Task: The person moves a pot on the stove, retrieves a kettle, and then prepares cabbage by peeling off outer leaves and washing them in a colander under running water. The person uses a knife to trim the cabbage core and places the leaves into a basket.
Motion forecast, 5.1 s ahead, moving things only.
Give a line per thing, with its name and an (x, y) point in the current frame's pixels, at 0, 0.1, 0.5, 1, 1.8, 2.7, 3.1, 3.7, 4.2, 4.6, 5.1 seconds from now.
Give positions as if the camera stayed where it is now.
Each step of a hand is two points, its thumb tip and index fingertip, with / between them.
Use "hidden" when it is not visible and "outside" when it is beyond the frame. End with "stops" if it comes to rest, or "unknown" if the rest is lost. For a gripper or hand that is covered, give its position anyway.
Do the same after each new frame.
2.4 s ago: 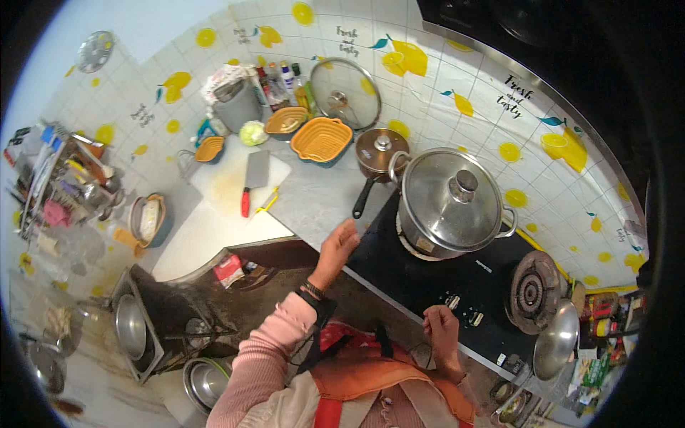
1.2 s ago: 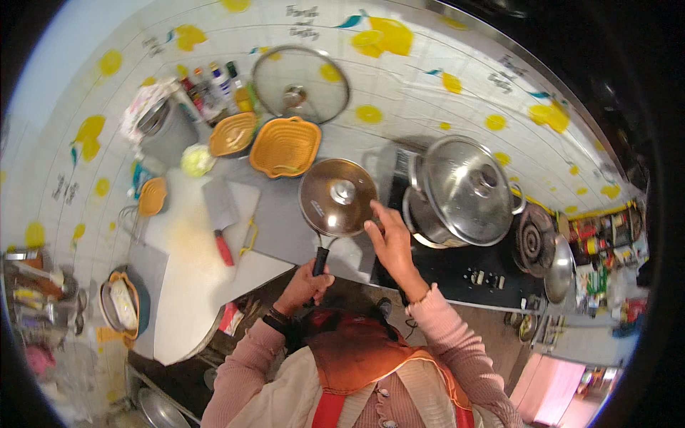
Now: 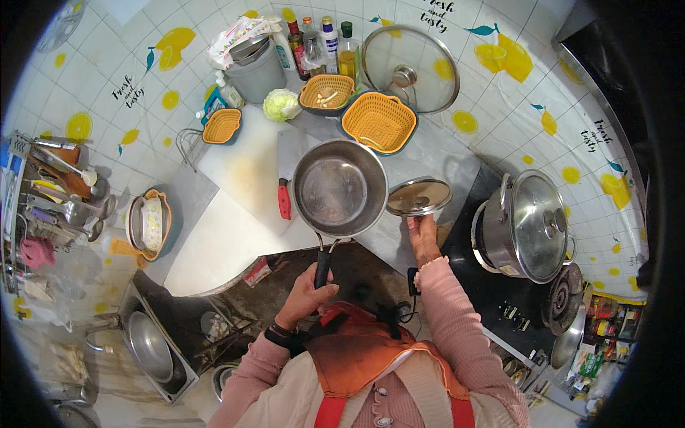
small steel saucepan with black handle: (339, 188) (340, 185) (346, 172) (389, 136) (593, 298) (575, 297) (575, 295) (573, 290) stops
left hand: (339, 287)/(329, 278) (340, 286)/(330, 276) (339, 275)/(330, 266) (365, 250)/(357, 240) (526, 354)/(526, 344) (552, 333)/(550, 330) (553, 328)/(551, 326) (559, 318)/(551, 320) (508, 367)/(500, 374) outside outside
right hand: (429, 203)/(419, 202) (427, 202)/(418, 201) (413, 201)/(411, 196) (404, 227)/(399, 225) (453, 334)/(450, 325) (456, 381)/(454, 373) (454, 383)/(452, 377) (457, 383)/(456, 375) (494, 394)/(506, 389) (489, 419)/(503, 421) outside

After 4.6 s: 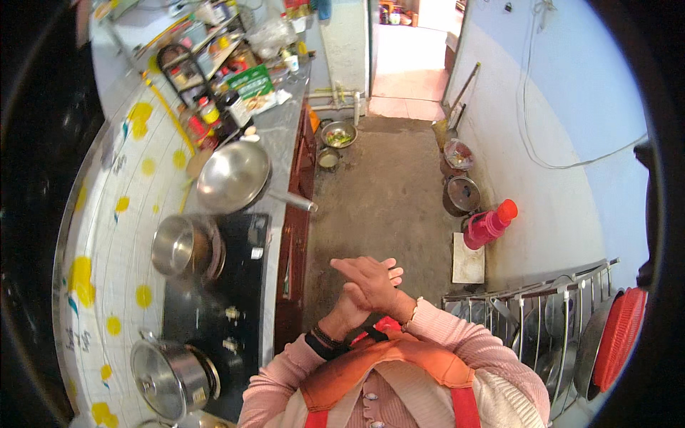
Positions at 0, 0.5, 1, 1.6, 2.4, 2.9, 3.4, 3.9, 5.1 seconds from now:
left hand: (366, 267)/(390, 262) (432, 161)/(430, 163) (404, 78)/(398, 78) (409, 41)/(406, 47) (424, 15)/(424, 20) (425, 9)/(425, 13) outside/(427, 3) outside/(443, 1) outside/(471, 0)
right hand: (342, 288)/(335, 263) (413, 164)/(410, 152) (396, 94)/(390, 89) (406, 59)/(402, 55) (419, 20)/(418, 17) (422, 11)/(421, 9) (423, 2)/(422, 1) outside (468, 1)/(467, 0)

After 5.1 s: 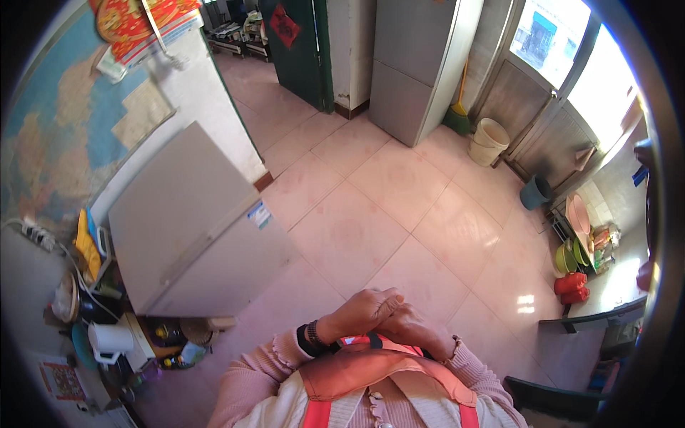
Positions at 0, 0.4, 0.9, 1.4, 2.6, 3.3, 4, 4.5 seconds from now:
orange-red thermos flask: hidden hidden hidden hidden (269, 26) (269, 26) (270, 25) (256, 33)
left hand: (401, 297)/(393, 304) (371, 143)/(370, 156) (314, 76)/(317, 84) (291, 47)/(294, 53) (238, 20)/(241, 24) (250, 18)/(252, 18) (243, 20)/(246, 19) (244, 21)/(248, 20)
right hand: (380, 333)/(375, 331) (363, 174)/(356, 172) (319, 97)/(317, 98) (291, 59)/(288, 61) (238, 31)/(236, 31) (257, 23)/(257, 24) (267, 30)/(268, 32) (253, 39)/(254, 40)

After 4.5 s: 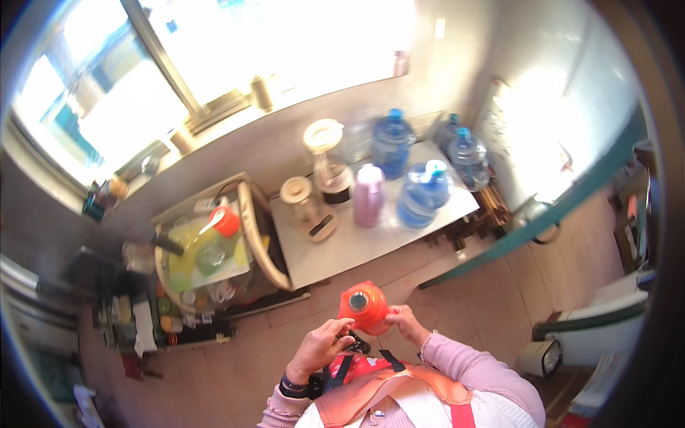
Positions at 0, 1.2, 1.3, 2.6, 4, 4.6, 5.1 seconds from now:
orange-red thermos flask: (365, 307) (599, 299) (601, 297) (634, 230) hidden hidden hidden
left hand: (352, 339)/(351, 321) (592, 274)/(596, 268) (595, 272)/(600, 267) (631, 213)/(633, 214) unknown
right hand: (384, 319)/(384, 319) (590, 323)/(588, 321) (592, 319)/(591, 318) (632, 242)/(631, 243) unknown

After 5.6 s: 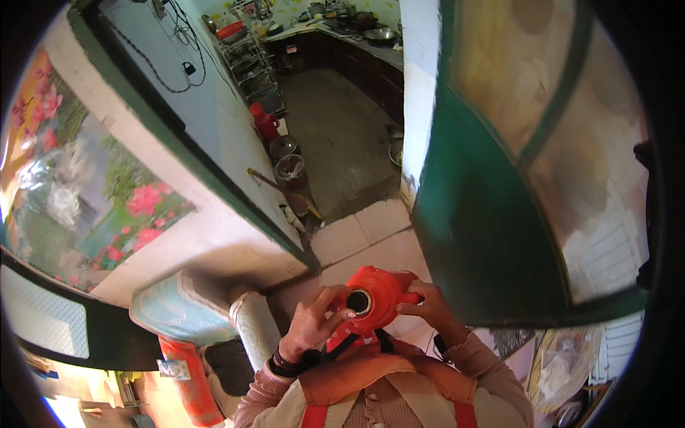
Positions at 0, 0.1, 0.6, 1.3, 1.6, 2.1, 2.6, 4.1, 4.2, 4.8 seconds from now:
orange-red thermos flask: (371, 299) (367, 266) (369, 143) (349, 80) (340, 59) (344, 42) (351, 27) (364, 24) (369, 26) (388, 34)
left hand: (356, 313)/(348, 290) (353, 275)/(345, 254) (356, 136)/(352, 122) (339, 71)/(337, 66) (331, 52)/(331, 48) (337, 36)/(338, 33) (343, 24)/(347, 22) (344, 43)/(348, 44) (343, 42)/(347, 43) (346, 32)/(351, 31)
right hand: (396, 311)/(410, 303) (391, 278)/(401, 273) (388, 150)/(392, 153) (359, 84)/(368, 90) (347, 63)/(356, 68) (348, 43)/(357, 48) (354, 31)/(359, 34) (371, 27)/(367, 29) (376, 29)/(372, 31) (395, 39)/(392, 41)

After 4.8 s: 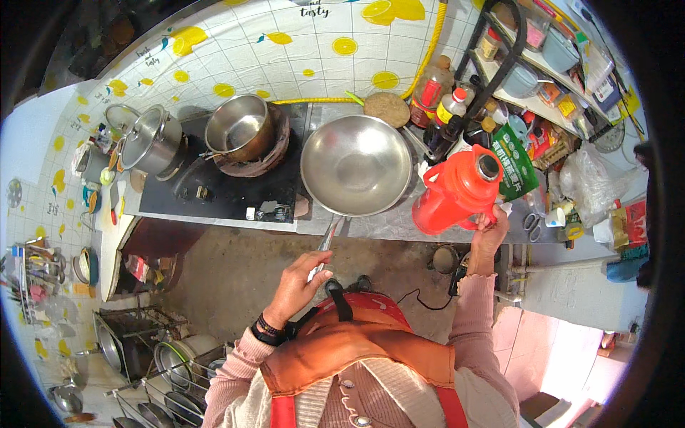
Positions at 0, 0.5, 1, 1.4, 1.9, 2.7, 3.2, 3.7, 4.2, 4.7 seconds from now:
pale green cabbage: (107, 177) (107, 177) (107, 177) (107, 177) (107, 177) (107, 177) (107, 177) (112, 177) (112, 179) (92, 194)
left hand: (330, 274)/(329, 255) (353, 267)/(355, 241) (313, 276)/(311, 231) (167, 280)/(156, 274) (101, 288)/(111, 286) (87, 244)/(93, 238) (91, 232)/(99, 229) (92, 229)/(100, 227) (92, 233)/(99, 231) (86, 227)/(95, 223)
right hand: (495, 207)/(490, 215) (497, 205)/(498, 201) (293, 265)/(281, 251) (167, 295)/(157, 285) (122, 292)/(117, 286) (100, 230)/(100, 229) (110, 186)/(110, 175) (120, 182)/(109, 169) (121, 181)/(110, 168) (92, 187)/(97, 187)

